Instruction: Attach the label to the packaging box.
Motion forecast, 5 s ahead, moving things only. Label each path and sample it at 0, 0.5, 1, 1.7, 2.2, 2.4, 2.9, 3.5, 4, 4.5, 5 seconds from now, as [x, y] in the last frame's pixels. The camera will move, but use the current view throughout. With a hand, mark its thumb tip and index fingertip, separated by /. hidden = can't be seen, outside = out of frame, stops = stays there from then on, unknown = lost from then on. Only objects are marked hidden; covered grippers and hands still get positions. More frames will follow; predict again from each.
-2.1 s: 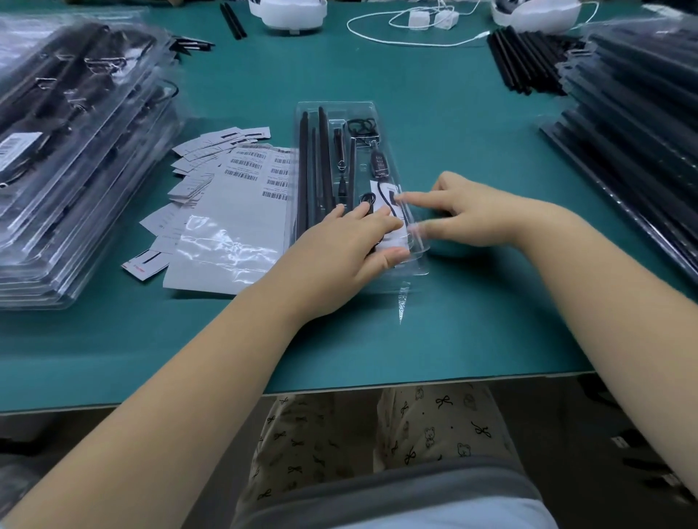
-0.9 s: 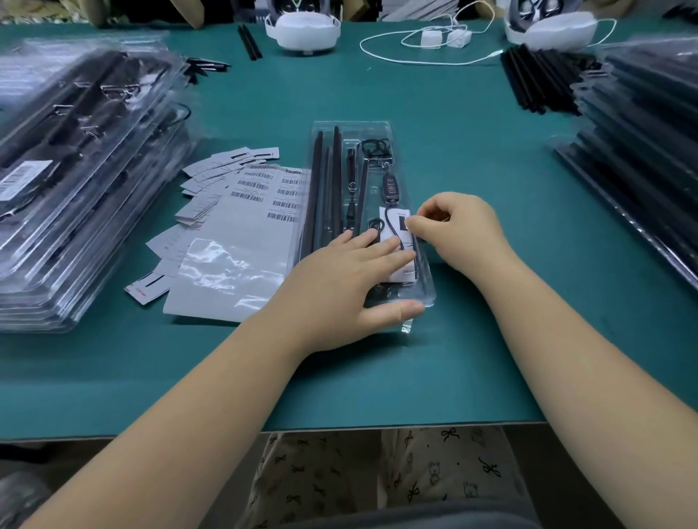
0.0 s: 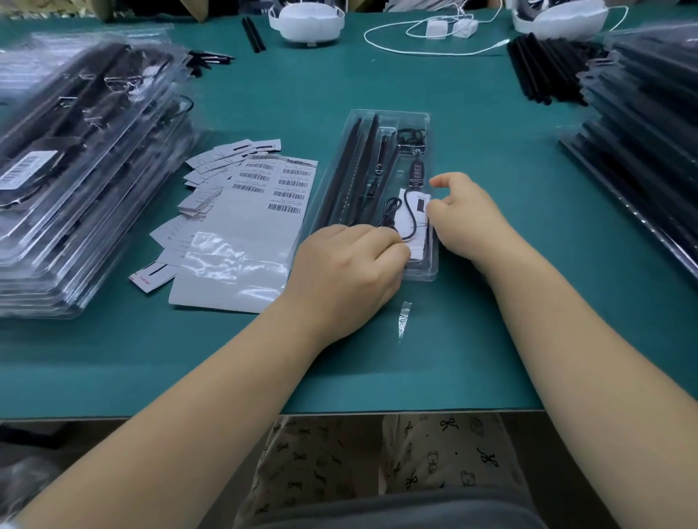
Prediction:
clear blister pack with black lamp parts: [376, 188] [376, 182] [337, 127] [432, 172] [432, 178] [437, 174] [434, 173] [444, 173] [442, 177] [432, 186] [434, 186]
left hand: [385, 252]/[385, 261] [399, 234]/[396, 241] [244, 142]/[245, 147] [366, 248]/[367, 259] [359, 261]/[363, 264] [369, 254]/[371, 266] [377, 259]/[374, 270] [383, 264]/[385, 257] [359, 231]/[377, 246] [369, 242]/[377, 248] [369, 233]/[381, 232]
right hand: [436, 200]/[429, 177] [442, 188]/[438, 169] [405, 183]/[427, 175] [441, 180]/[500, 154] [434, 185]/[497, 151] [438, 177]/[502, 147] [441, 178]/[503, 149] [454, 174]/[511, 156] [453, 172]/[491, 159] [444, 178]/[471, 168] [446, 177]/[471, 162]

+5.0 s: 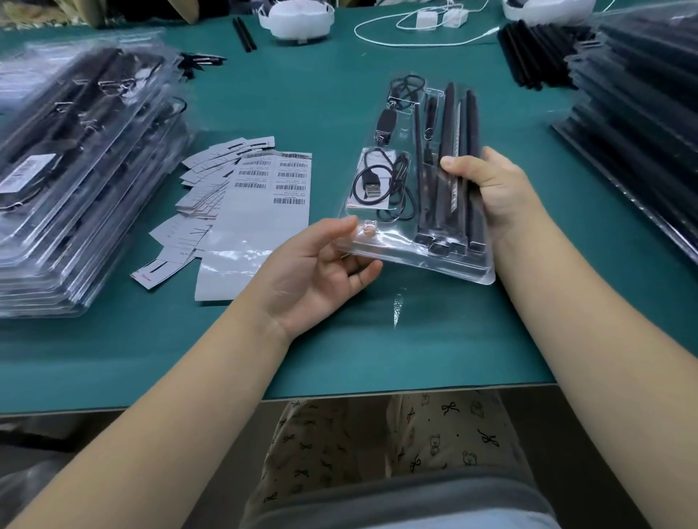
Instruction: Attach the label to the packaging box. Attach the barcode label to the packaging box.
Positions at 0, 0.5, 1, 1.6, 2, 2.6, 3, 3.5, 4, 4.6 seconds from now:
clear blister pack with black lamp parts: [423, 175] [426, 172] [426, 165] [412, 169] [411, 192] [398, 207] [405, 213] stops
left hand: [359, 222]/[372, 221] [364, 219]/[376, 226] [366, 214]/[375, 221] [358, 221]/[378, 223] [362, 225]/[361, 233] [356, 239]/[348, 218] [366, 286]/[385, 217] [423, 316]/[431, 268] [418, 312]/[423, 276] [422, 303]/[431, 262]
right hand: [435, 165]/[460, 151] [438, 163]/[471, 152] [441, 163]/[491, 136] [425, 177]/[470, 135] [420, 192]/[459, 152] [476, 224]/[462, 238] [442, 344]/[436, 334] [447, 335]/[438, 319] [467, 324]/[460, 285] [465, 306]/[474, 255]

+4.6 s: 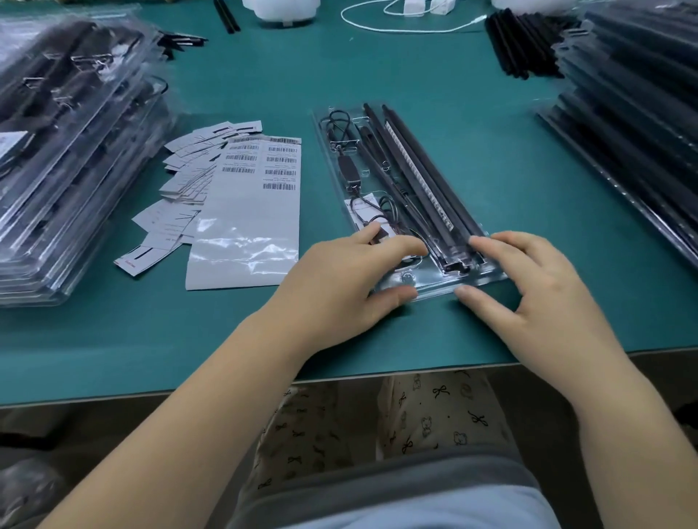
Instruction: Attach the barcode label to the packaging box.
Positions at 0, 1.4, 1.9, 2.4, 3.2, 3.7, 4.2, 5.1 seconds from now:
clear blister pack with black lamp parts: [397, 194] [399, 212] [407, 212] [405, 232] [447, 161] [364, 174] stops
left hand: [416, 285]/[425, 245] [424, 337]/[402, 246] [425, 365]/[418, 238] [412, 356]/[404, 296] [406, 192]/[379, 203] [345, 211]/[346, 189] [427, 284]/[411, 220] [378, 194]/[372, 203]
right hand: [458, 289]/[466, 238] [456, 321]/[422, 295] [432, 332]/[422, 295] [412, 353]/[423, 334] [492, 218]/[507, 221] [437, 238]/[456, 265] [425, 220]/[445, 244] [423, 229]/[416, 239]

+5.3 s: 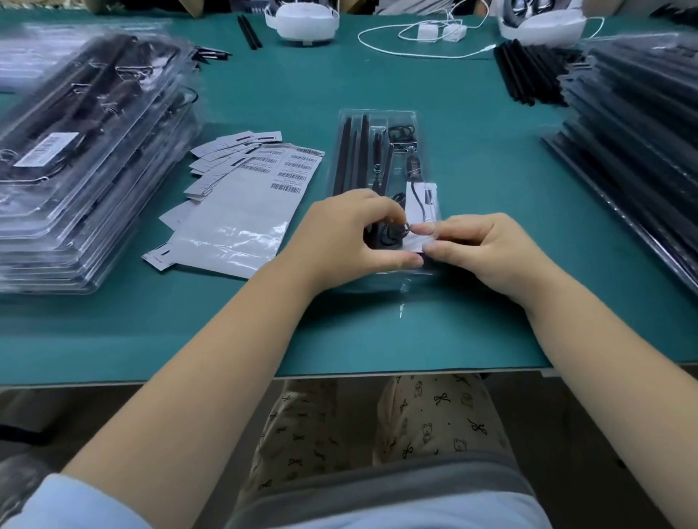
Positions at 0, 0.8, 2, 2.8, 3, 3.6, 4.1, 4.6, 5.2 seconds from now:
left hand: [423, 260]/[406, 229] [409, 259]/[400, 227] [414, 267]/[403, 199] [416, 270]/[406, 206] [417, 269]/[407, 204] [413, 268]/[416, 203] [397, 255]/[416, 207] [410, 283]/[417, 207] [410, 262]/[416, 206]
right hand: [421, 247]/[412, 232] [403, 273]/[410, 256] [398, 279]/[412, 233] [434, 204]/[429, 196] [433, 201]/[428, 192] [434, 221]/[430, 186] [443, 262]/[410, 265] [422, 276]/[404, 272] [440, 230]/[438, 219]

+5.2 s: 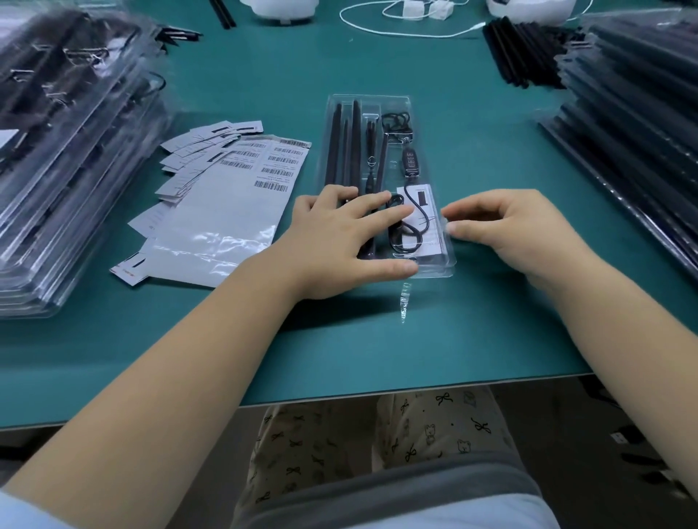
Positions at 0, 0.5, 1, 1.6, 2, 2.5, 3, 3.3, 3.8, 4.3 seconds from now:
left hand: [414, 265]/[415, 201] [404, 232]/[418, 198] [425, 262]/[421, 208] [424, 263]/[420, 213] [428, 263]/[417, 216] [422, 277]/[421, 221] [412, 272]/[417, 211] [415, 272]/[419, 211] [432, 250]/[418, 217] [417, 233]/[407, 245]
right hand: [441, 226]/[439, 215] [443, 219]/[430, 203] [437, 211]/[420, 196] [428, 220]/[408, 204] [415, 230]/[416, 202] [449, 220]/[441, 223] [411, 247]/[416, 264] [408, 253]/[415, 261] [429, 238]/[441, 243] [426, 233]/[435, 249]

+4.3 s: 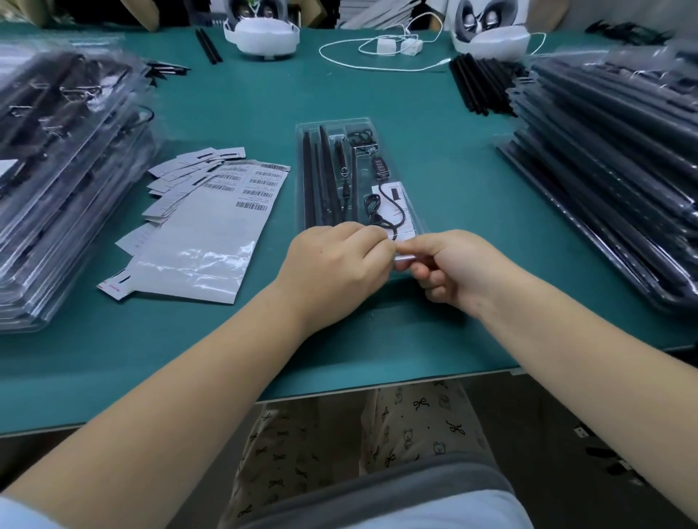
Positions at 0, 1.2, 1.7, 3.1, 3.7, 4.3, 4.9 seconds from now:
clear blister pack with black lamp parts: [349, 191] [357, 188] [352, 224] [361, 253] [341, 255] stops
white sheet of barcode labels: [212, 229] [212, 229] [212, 229] [221, 218] [260, 50] [333, 199] [335, 224]
left hand: [381, 245]/[372, 255] [215, 149]/[226, 161] [235, 192]/[238, 202] [195, 228]/[158, 212] [267, 138]/[268, 129] [315, 182]/[334, 182] [323, 181]/[336, 197]
right hand: [391, 245]/[398, 259] [489, 125]/[484, 157] [441, 180]/[456, 171] [431, 223]/[428, 194] [387, 204]/[387, 208] [348, 176]/[343, 140] [345, 179]/[338, 187]

